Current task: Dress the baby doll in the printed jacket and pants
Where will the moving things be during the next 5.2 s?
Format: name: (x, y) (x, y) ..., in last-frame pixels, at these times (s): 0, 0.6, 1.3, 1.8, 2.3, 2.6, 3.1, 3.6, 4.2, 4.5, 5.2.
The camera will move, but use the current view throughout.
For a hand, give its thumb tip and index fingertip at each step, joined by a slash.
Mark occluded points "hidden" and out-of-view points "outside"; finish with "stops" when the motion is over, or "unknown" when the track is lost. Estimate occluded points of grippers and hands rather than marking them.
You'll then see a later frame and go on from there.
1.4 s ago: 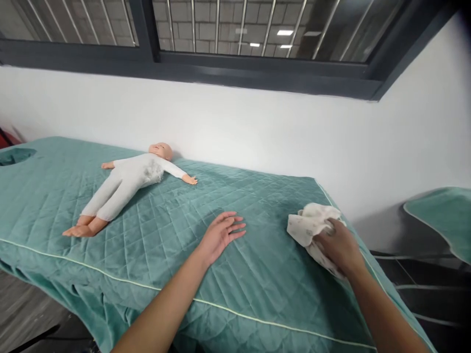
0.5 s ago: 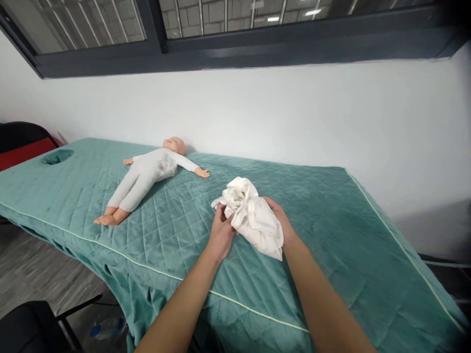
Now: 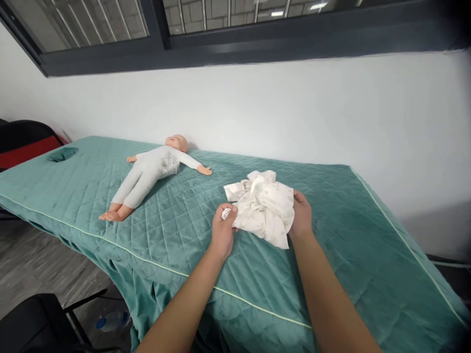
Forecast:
white printed baby jacket: (261, 218) (257, 231) (258, 223) (266, 222) (261, 223) (265, 222) (250, 252) (311, 257) (296, 267) (288, 269) (255, 213)
white printed baby pants: (261, 184) (268, 188) (268, 189) (344, 185) (389, 269) (409, 280) stops
left hand: (237, 206)/(234, 210) (244, 216)/(240, 201) (250, 212)/(237, 198) (249, 212)/(244, 210) (242, 213)/(237, 200) (247, 216)/(251, 209) (295, 319)/(291, 312) (269, 242)/(278, 221) (275, 247)/(277, 234) (277, 232)/(276, 230) (194, 173)/(200, 160)
right hand: (281, 194)/(282, 193) (259, 211)/(256, 201) (261, 195)/(263, 176) (348, 177)/(354, 169) (388, 266)/(382, 255) (350, 251)/(355, 223) (274, 252)/(273, 226) (391, 236)/(372, 220) (403, 260)/(404, 242) (304, 250)/(297, 233) (348, 186)/(331, 188)

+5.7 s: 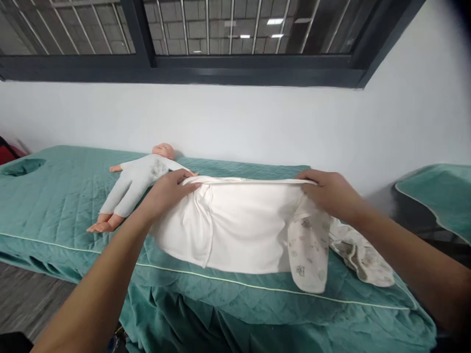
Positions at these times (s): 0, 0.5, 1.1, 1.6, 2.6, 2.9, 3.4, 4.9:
white printed baby jacket: (247, 224) (235, 224) (239, 219) (241, 198) (241, 200) stops
left hand: (198, 181)/(194, 182) (228, 208)/(229, 204) (229, 198)/(216, 184) (229, 184)/(220, 171) (232, 183)/(222, 177) stops
right hand: (307, 184)/(296, 185) (234, 210)/(238, 200) (261, 193)/(268, 186) unknown

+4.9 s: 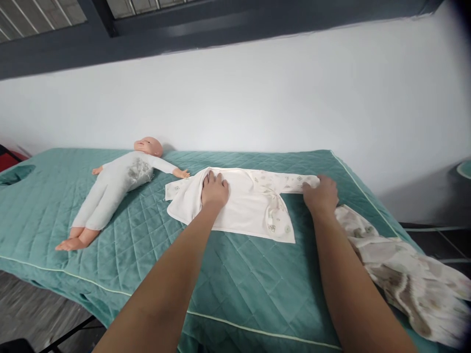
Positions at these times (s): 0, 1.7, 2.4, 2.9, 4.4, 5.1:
left hand: (224, 180)/(220, 174) (263, 205)/(259, 207) (259, 216)/(268, 211) (203, 188)/(199, 182) (200, 180)/(200, 175) (199, 184)/(200, 178)

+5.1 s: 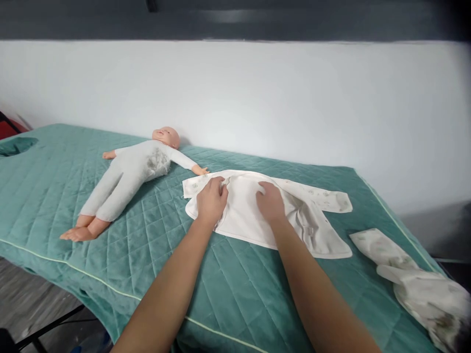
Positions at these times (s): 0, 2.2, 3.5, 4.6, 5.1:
baby doll with white cloth body: (138, 163) (279, 192) (278, 194) (284, 193) (282, 202)
right hand: (260, 191)/(257, 182) (278, 153)/(285, 152) (231, 173)/(233, 169) (229, 182)/(232, 174) (260, 170)/(262, 159)

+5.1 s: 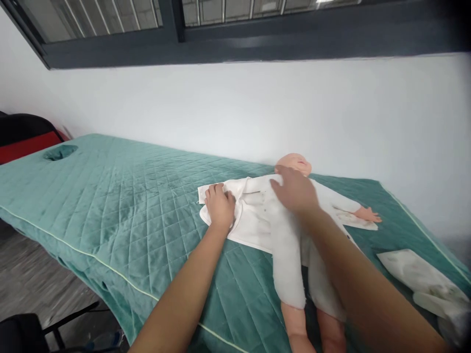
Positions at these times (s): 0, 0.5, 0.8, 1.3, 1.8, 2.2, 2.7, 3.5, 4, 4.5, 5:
baby doll with white cloth body: (298, 214) (295, 206) (290, 203) (275, 208) (277, 207) (277, 211) (273, 210) (263, 203) (260, 200) stops
white printed baby jacket: (256, 218) (257, 216) (255, 217) (257, 207) (266, 206) (261, 206) (265, 205) (309, 237) (295, 229) (302, 228) (313, 227)
left hand: (228, 192)/(226, 186) (235, 194)/(236, 195) (247, 194)/(250, 193) (271, 187)/(276, 190) (293, 228)/(293, 206) (280, 186)/(277, 174) (301, 192)/(312, 182) (318, 206)/(326, 201) (305, 193)/(311, 189) (303, 198)/(308, 197) (306, 202)/(309, 192)
right hand: (275, 181)/(277, 170) (329, 200)/(326, 195) (319, 197)/(319, 188) (298, 203)/(293, 190) (297, 203)/(293, 191) (297, 204)/(293, 191) (298, 208)/(292, 192) (314, 222)/(297, 210) (323, 214)/(335, 220) unknown

